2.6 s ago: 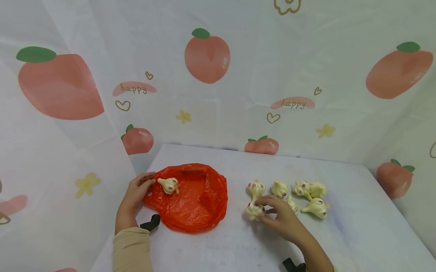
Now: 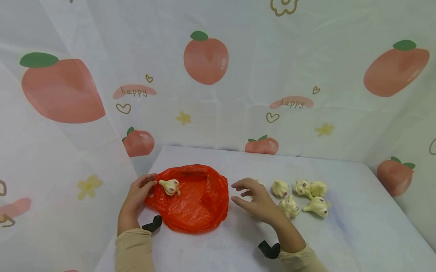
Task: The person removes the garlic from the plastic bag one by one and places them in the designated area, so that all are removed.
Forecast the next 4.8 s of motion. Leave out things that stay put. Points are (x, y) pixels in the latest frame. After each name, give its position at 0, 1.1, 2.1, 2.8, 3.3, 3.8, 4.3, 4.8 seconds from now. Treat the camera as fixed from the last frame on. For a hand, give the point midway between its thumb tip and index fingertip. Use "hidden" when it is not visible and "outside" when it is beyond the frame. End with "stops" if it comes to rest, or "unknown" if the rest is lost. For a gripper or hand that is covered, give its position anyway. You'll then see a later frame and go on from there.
white garlic bulb with purple marks: (170, 187) (170, 187) (170, 187) (170, 187) (170, 187) (170, 187) (171, 187) (178, 180)
right hand: (229, 194) (198, 191) (182, 185) (180, 182) (172, 183) (168, 188) (168, 189) (177, 181)

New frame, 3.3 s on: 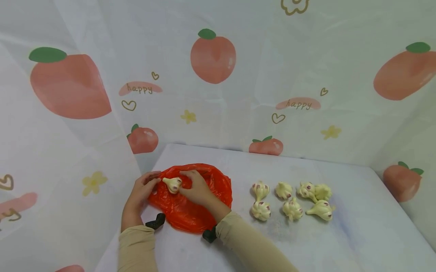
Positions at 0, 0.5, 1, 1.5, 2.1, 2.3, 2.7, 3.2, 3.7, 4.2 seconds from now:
white garlic bulb with purple marks: (174, 184) (173, 185) (174, 186) (181, 179) (210, 179) (221, 181) (236, 189) (242, 195) (242, 200) (243, 202)
right hand: (175, 182) (171, 186) (171, 187) (181, 180) (211, 181) (221, 184) (236, 191) (242, 197) (242, 201) (244, 202)

